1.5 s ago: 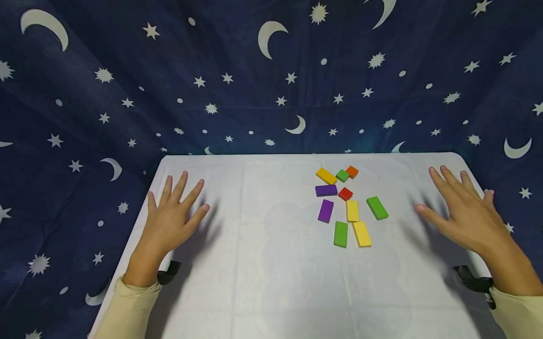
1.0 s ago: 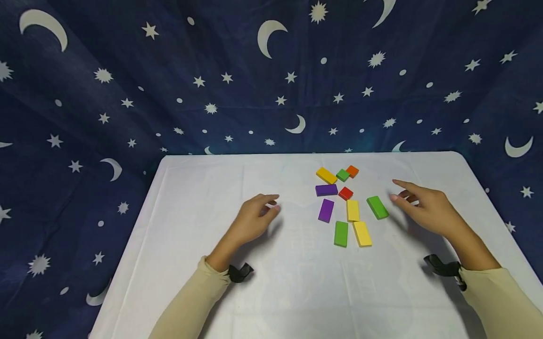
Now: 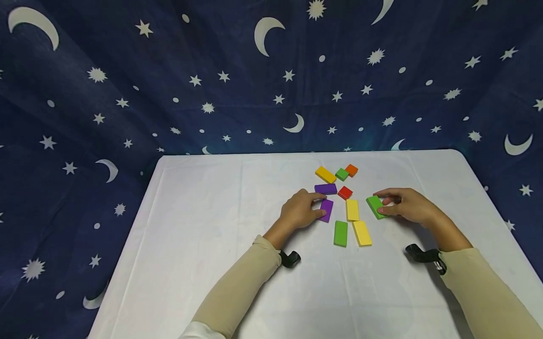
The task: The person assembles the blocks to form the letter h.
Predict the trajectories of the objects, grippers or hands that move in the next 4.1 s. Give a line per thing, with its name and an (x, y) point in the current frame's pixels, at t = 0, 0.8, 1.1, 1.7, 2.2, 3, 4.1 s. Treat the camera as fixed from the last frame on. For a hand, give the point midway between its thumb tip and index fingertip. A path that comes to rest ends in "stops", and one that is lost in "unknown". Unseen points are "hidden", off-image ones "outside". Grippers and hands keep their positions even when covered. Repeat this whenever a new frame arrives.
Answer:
purple rectangular block: (326, 211) (308, 209) (275, 207) (263, 232) (267, 238) stops
green rectangular block: (377, 207) (366, 201) (349, 189) (293, 188) (271, 203) (267, 213) (266, 216)
left hand: (329, 206) (308, 203) (278, 203) (264, 228) stops
right hand: (378, 204) (366, 195) (349, 185) (297, 184) (274, 199) (270, 209) (270, 215)

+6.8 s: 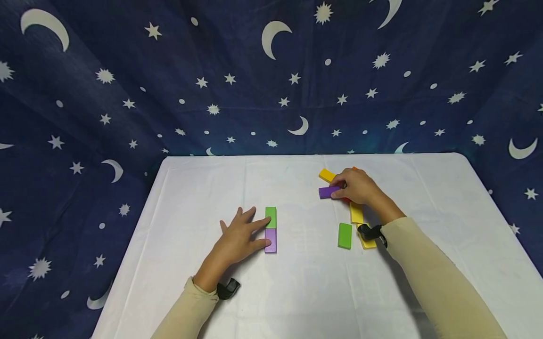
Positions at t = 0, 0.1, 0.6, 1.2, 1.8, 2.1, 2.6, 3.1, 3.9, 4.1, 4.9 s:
dark purple rectangular block: (329, 192) (329, 192) (325, 189) (301, 185) (285, 190) (277, 192) (274, 194) (272, 197) stops
right hand: (333, 192) (333, 192) (327, 192) (301, 182) (285, 187) (278, 188) (275, 191) (273, 193) stops

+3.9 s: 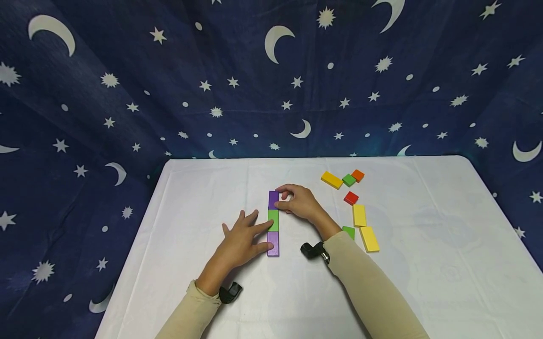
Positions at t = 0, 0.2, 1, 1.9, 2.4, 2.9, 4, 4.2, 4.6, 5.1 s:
right hand: (276, 199) (276, 199) (276, 199) (298, 181) (330, 170) (341, 176) (340, 181) (340, 181) (337, 185) (330, 185)

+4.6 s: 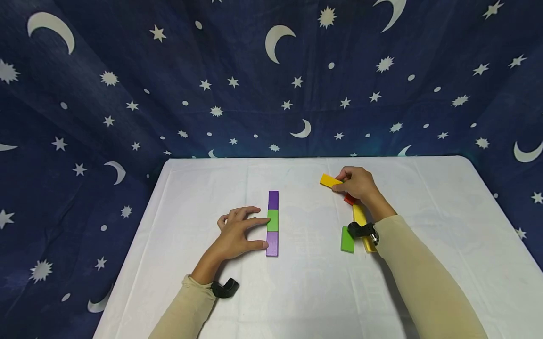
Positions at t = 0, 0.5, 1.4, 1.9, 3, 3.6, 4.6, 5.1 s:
golden yellow rectangular block: (331, 182) (324, 185) (299, 182) (281, 176) (275, 181) stops
right hand: (337, 185) (330, 185) (300, 178) (285, 173) (279, 178) (279, 179) (279, 180) (283, 181)

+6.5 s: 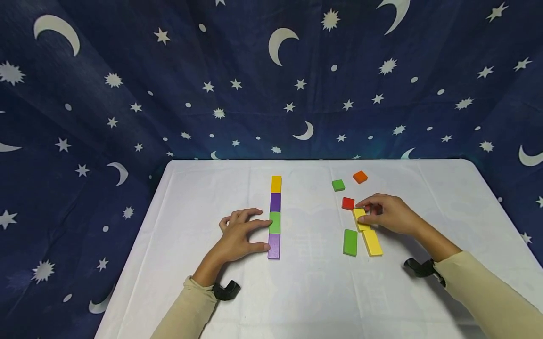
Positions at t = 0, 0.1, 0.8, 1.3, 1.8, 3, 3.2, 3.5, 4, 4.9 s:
light yellow rectangular block: (361, 219) (361, 219) (361, 219) (359, 214) (339, 226) (325, 241) stops
right hand: (360, 216) (360, 217) (362, 219) (358, 210) (338, 223) (324, 238) (323, 238) (326, 239) stops

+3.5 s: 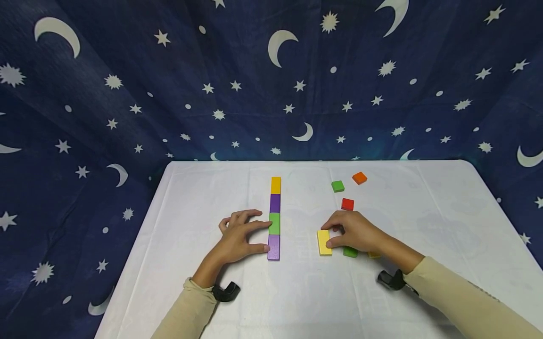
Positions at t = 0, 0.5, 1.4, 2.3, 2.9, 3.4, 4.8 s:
green rectangular block: (350, 251) (350, 251) (350, 251) (350, 251) (350, 251) (352, 243) (332, 216)
right hand: (325, 240) (326, 242) (327, 243) (327, 241) (345, 237) (351, 243) (333, 211)

